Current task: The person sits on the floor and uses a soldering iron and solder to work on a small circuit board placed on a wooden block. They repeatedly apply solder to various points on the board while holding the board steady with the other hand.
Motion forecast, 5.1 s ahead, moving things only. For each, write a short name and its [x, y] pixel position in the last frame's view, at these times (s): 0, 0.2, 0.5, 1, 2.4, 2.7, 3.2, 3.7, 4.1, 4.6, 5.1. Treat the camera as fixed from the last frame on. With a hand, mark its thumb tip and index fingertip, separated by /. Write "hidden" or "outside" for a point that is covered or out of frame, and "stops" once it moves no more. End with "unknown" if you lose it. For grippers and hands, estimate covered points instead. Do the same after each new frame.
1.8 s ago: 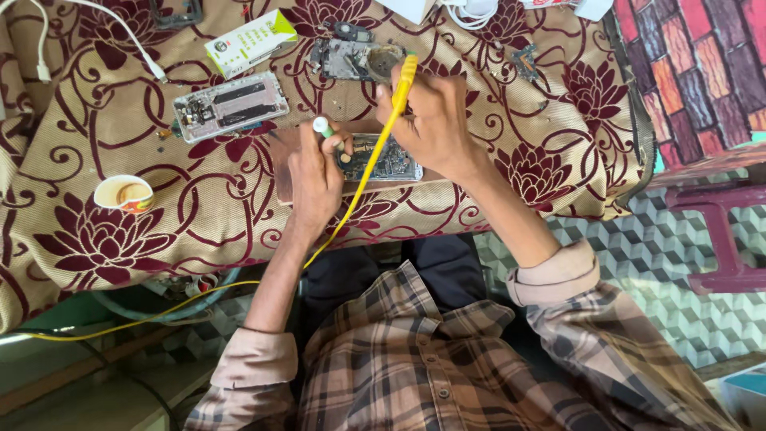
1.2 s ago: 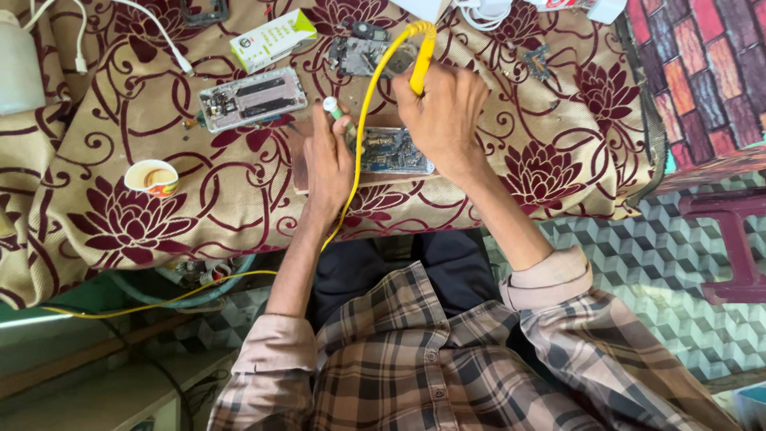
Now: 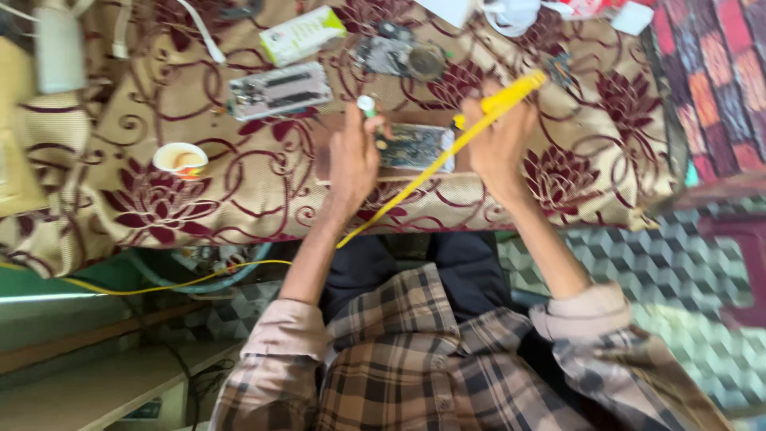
yellow soldering iron: [476, 114] [468, 111] [474, 112] [490, 118] [504, 149] [503, 145] [506, 143] [504, 142] [507, 143] [522, 152] [495, 162]
green and white screwdriver: [369, 111] [371, 112] [370, 107] [368, 108] [340, 127] [344, 140] [350, 143] [367, 146] [363, 143] [360, 143] [374, 146]
left hand: [365, 124]/[371, 108] [369, 123]/[373, 107] [372, 115]/[375, 107] [369, 117]/[373, 108] [338, 125]/[344, 119] [342, 145]/[346, 136] [350, 142]/[354, 139] [363, 144]/[369, 145] [361, 141]/[365, 141] [362, 143]/[359, 141] [372, 148]/[374, 143]
right hand: [471, 98]/[482, 117] [462, 99]/[478, 114] [461, 96]/[477, 119] [507, 95]/[502, 122] [544, 136]/[515, 146] [544, 138]/[516, 143] [546, 138]/[518, 140] [544, 138]/[514, 139] [545, 140]/[518, 140] [549, 165]/[542, 151] [505, 167]/[512, 160]

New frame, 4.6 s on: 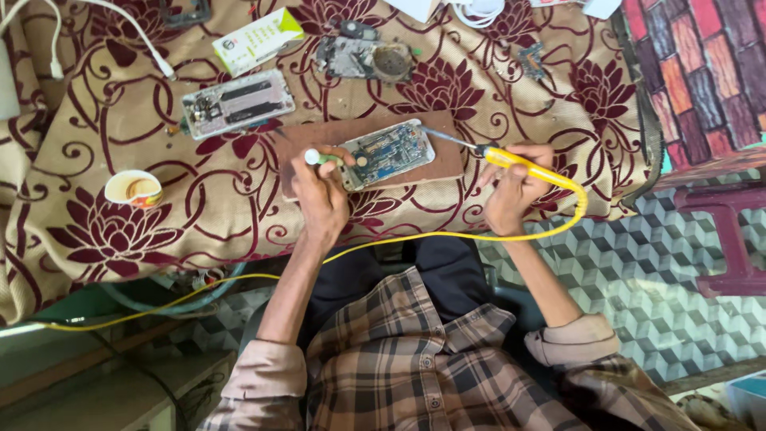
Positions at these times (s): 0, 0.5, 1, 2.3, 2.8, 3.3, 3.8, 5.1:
yellow soldering iron: [493, 156] [467, 167] [450, 175] [463, 90] [464, 79] [464, 86] stops
green and white screwdriver: [324, 158] [340, 160] [351, 161] [333, 137] [350, 130] [339, 129] [377, 159] [339, 144]
opened phone with blue circuit board: [387, 154] [382, 154] [378, 151] [394, 142] [393, 142] [389, 143] [398, 134] [386, 135]
left hand: [327, 158]/[324, 155] [338, 162]/[339, 158] [345, 169]/[352, 151] [336, 139]/[341, 128] [347, 151]/[354, 134] [337, 150]/[343, 132] [376, 170]/[386, 154] [339, 145]/[345, 141]
right hand: [521, 170]/[514, 152] [477, 173]/[484, 163] [443, 179]/[464, 171] [448, 81]/[463, 99] [441, 74]/[464, 92] [454, 69]/[471, 94] [450, 71]/[464, 93] [451, 76]/[471, 97]

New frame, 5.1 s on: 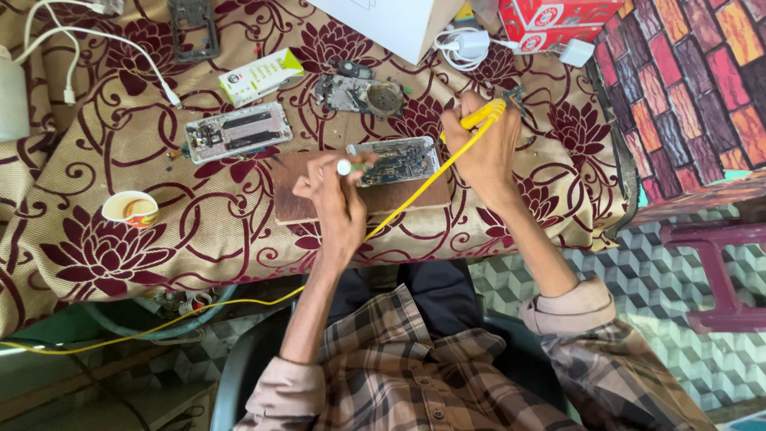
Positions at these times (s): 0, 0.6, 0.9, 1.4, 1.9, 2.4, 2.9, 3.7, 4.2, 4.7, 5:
yellow soldering iron: [467, 123] [477, 146] [473, 145] [478, 162] [491, 167] [471, 170] [472, 174] [472, 173] [472, 173] [477, 167] [475, 165]
green and white screwdriver: [351, 168] [347, 152] [349, 158] [349, 163] [347, 155] [354, 160] stops
left hand: [351, 169]/[357, 165] [343, 166]/[353, 147] [345, 169]/[355, 152] [350, 163]/[353, 159] [347, 161]/[351, 156] [351, 167]/[358, 148] [347, 173]/[356, 144] [354, 173]/[363, 158] stops
right hand: [453, 111]/[470, 130] [469, 129]/[484, 150] [466, 132]/[480, 151] [497, 156]/[496, 164] [495, 180]/[502, 169] [486, 175]/[480, 163] [487, 167]/[480, 170] [492, 166]/[481, 170] [486, 163]/[481, 169] [496, 154]/[487, 164] [493, 152]/[483, 164]

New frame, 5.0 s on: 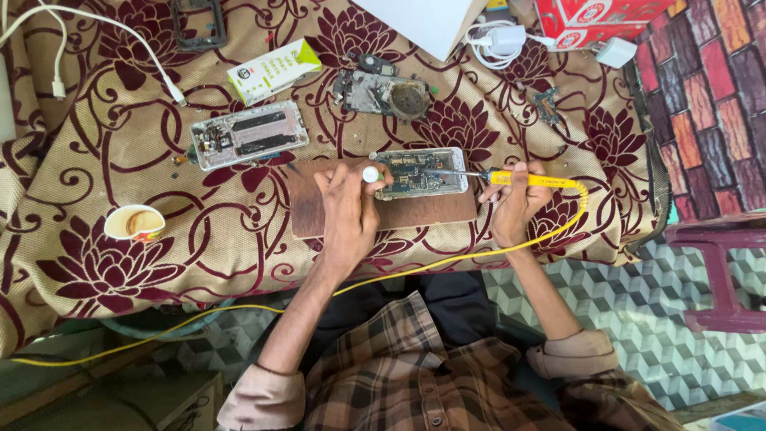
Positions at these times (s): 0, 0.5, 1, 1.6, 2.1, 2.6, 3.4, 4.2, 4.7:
yellow soldering iron: [499, 177] [494, 178] [469, 153] [462, 118] [476, 138] [495, 157] [507, 184] [484, 198] [477, 199]
right hand: [521, 165]/[508, 176] [515, 164]/[509, 172] [456, 146]/[480, 165] [456, 108]/[475, 106] [465, 125]/[481, 153] [510, 140]/[515, 149] [528, 174]/[516, 185] [505, 197]/[492, 192] [497, 195]/[484, 193]

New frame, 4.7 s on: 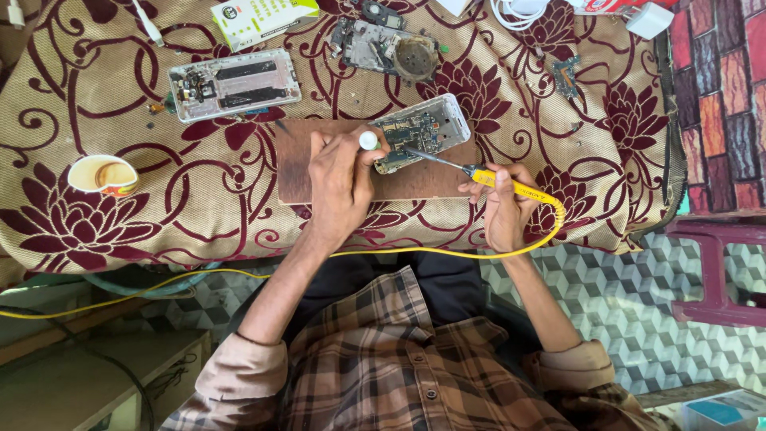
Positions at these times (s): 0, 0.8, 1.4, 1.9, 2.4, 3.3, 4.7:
opened phone with blue circuit board: [420, 133] [417, 133] [425, 145] [424, 145] [416, 144] [411, 148] [421, 145]
right hand: [504, 173]/[490, 170] [498, 173]/[494, 183] [499, 176]/[497, 190] [510, 177]/[493, 177] [491, 177]/[487, 188] [496, 179]/[489, 187] [487, 184]/[495, 196]

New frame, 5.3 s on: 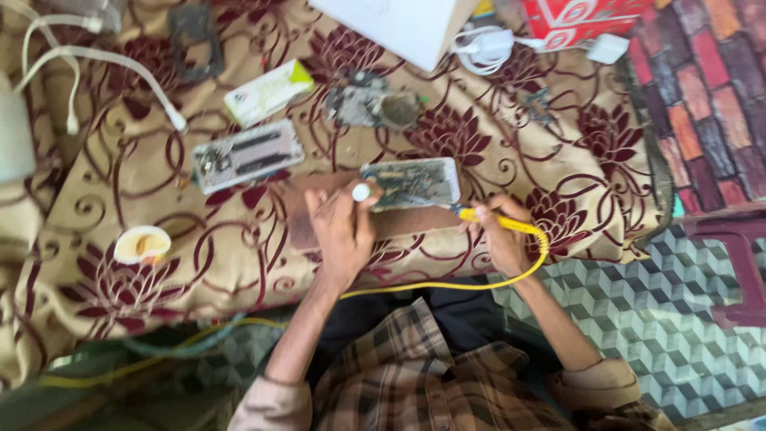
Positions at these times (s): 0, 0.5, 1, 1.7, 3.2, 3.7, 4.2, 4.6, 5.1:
yellow soldering iron: [472, 214] [473, 208] [474, 217] [462, 214] [435, 154] [425, 141] [426, 143] [424, 135] [419, 151]
green and white screwdriver: [361, 192] [364, 193] [363, 190] [361, 188] [341, 242] [332, 224] stops
opened phone with blue circuit board: [410, 183] [421, 183] [414, 187] [401, 182] [392, 197] stops
paper cup of tea: [142, 245] [142, 245] [142, 245] [142, 245] [142, 245] [142, 245] [170, 239] [256, 254] [198, 236]
left hand: [365, 196]/[371, 195] [363, 193]/[366, 189] [367, 193]/[372, 193] [362, 194]/[373, 191] [313, 234]/[339, 198] [190, 236]/[83, 290] [194, 240]/[158, 260] [270, 257]/[245, 266] [229, 235]/[178, 249]
right hand: [481, 209]/[479, 218] [480, 210]/[478, 202] [483, 209]/[480, 219] [468, 209]/[478, 219] [423, 147]/[440, 146] [404, 142]/[420, 131] [406, 145]/[423, 137] [406, 142]/[433, 151] [399, 159]/[406, 147]

